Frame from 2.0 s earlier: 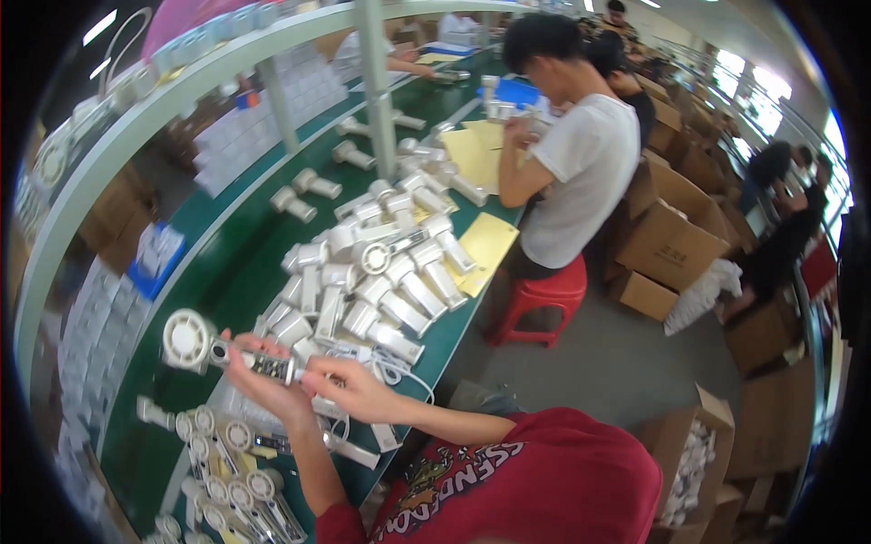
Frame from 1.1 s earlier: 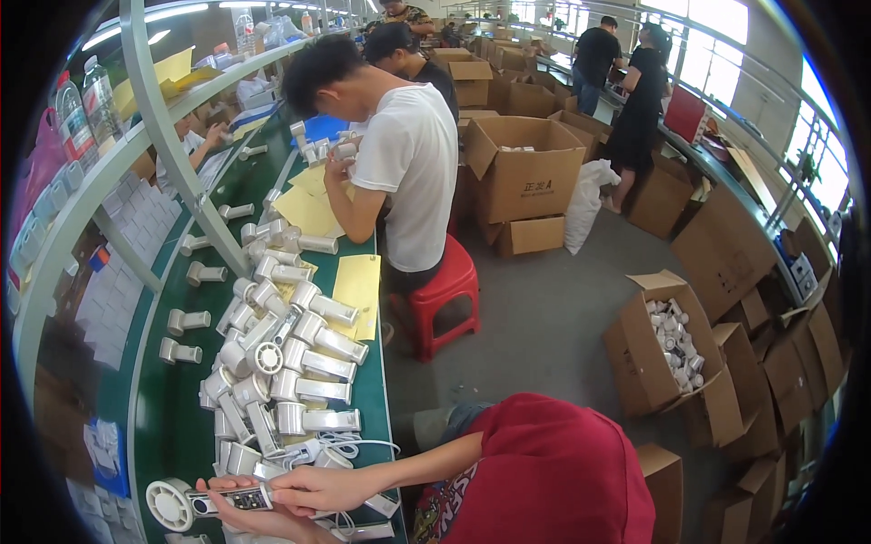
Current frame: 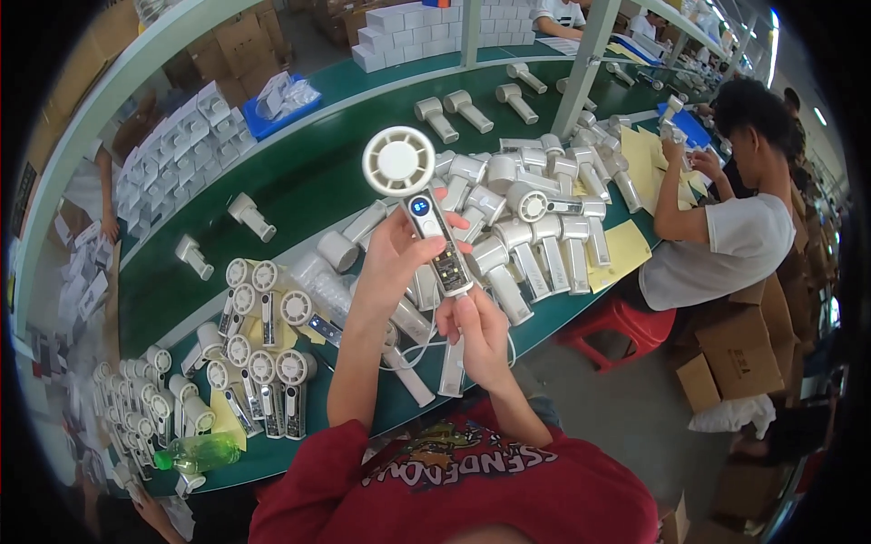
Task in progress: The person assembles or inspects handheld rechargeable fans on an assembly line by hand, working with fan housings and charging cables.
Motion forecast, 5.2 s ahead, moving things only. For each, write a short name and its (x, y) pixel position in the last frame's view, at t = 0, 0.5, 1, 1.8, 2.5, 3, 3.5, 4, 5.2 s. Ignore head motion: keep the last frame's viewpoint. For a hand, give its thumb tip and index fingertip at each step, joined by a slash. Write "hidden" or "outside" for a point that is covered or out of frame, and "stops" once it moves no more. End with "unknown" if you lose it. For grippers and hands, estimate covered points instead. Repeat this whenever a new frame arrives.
white handheld fan: (422, 212) (366, 197) (316, 155) (286, 183) (273, 197) stops
white handheld fan: (435, 118) (435, 118) (435, 118) (435, 118) (394, 123) (378, 212) (406, 202) (406, 199) (311, 187)
white charging cable: (415, 354) (506, 328) (500, 320) (499, 315) (514, 314) (432, 340) (431, 337) stops
left hand: (438, 236)/(442, 195) (359, 177)/(374, 182) (299, 146)/(328, 143) (311, 170)/(286, 159) (399, 123)/(415, 121) (406, 206)/(412, 198) (414, 210)/(426, 199) (422, 218)/(432, 195) (283, 186)/(320, 164)
right hand: (464, 296)/(448, 318) (420, 328)/(438, 337) (542, 271)/(535, 297) (569, 258)/(560, 283) (509, 258)/(494, 264) (440, 292)/(446, 296) (455, 283)/(452, 298) (453, 284)/(450, 295) (453, 262)/(443, 274)

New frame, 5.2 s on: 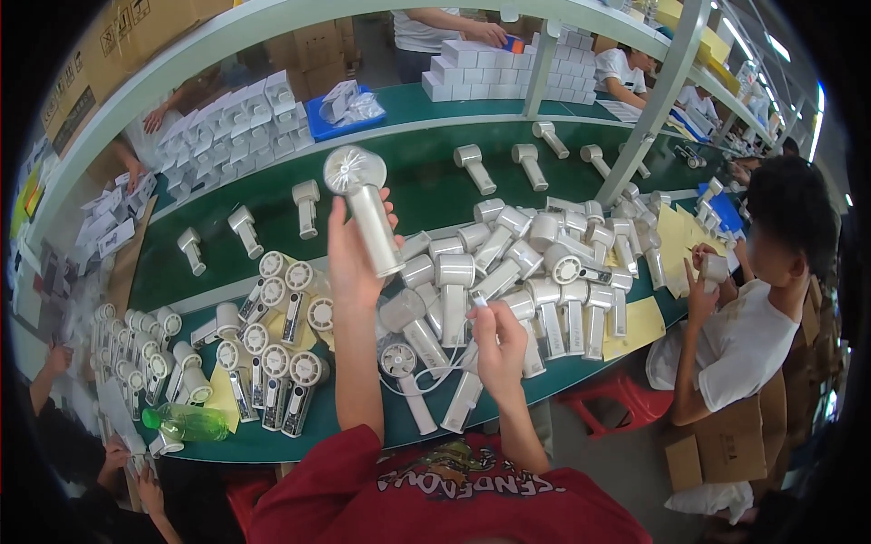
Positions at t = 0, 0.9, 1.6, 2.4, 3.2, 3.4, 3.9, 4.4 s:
white handheld fan: (365, 208) (389, 214) (404, 211) (373, 203) (408, 203) (417, 204) (505, 229) (569, 288)
white charging cable: (442, 370) (463, 374) (478, 375) (561, 353) stops
left hand: (340, 201)/(378, 188) (357, 219)/(390, 211) (406, 239)/(397, 203) (351, 210)/(363, 189) (380, 213)/(393, 191) (391, 215)/(403, 192) (510, 269)/(500, 228) (558, 344)/(561, 281)
right hand: (484, 310)/(472, 318) (517, 318)/(503, 328) (524, 310)/(510, 317) (621, 347)/(630, 335) (616, 358)/(621, 350) (613, 357)/(617, 353) (609, 332)/(614, 327) (577, 325)/(584, 316)

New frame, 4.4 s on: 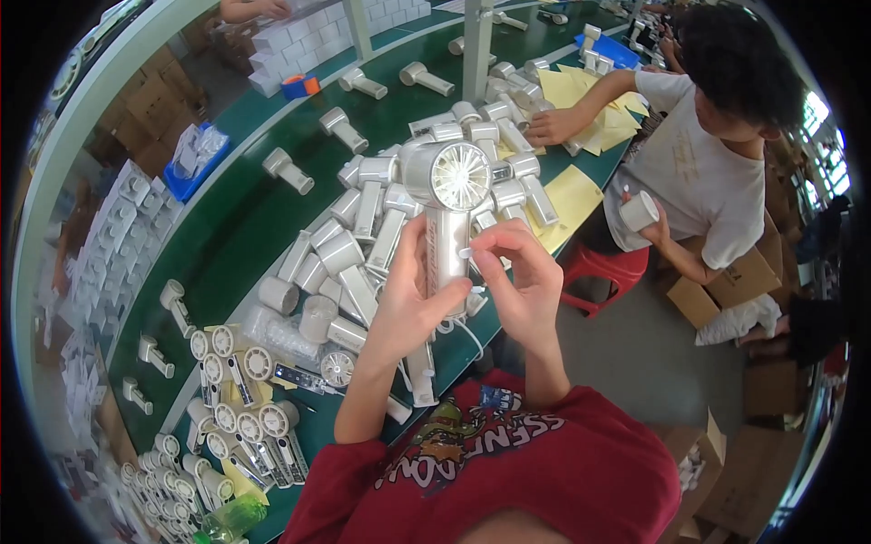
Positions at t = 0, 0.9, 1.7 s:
white handheld fan: (448, 218) (453, 236) (434, 167)
left hand: (468, 283)/(440, 213) (461, 263)/(453, 230) (416, 241)/(386, 199)
right hand: (478, 254)/(479, 241) (511, 234)/(522, 233) (466, 227)/(485, 186)

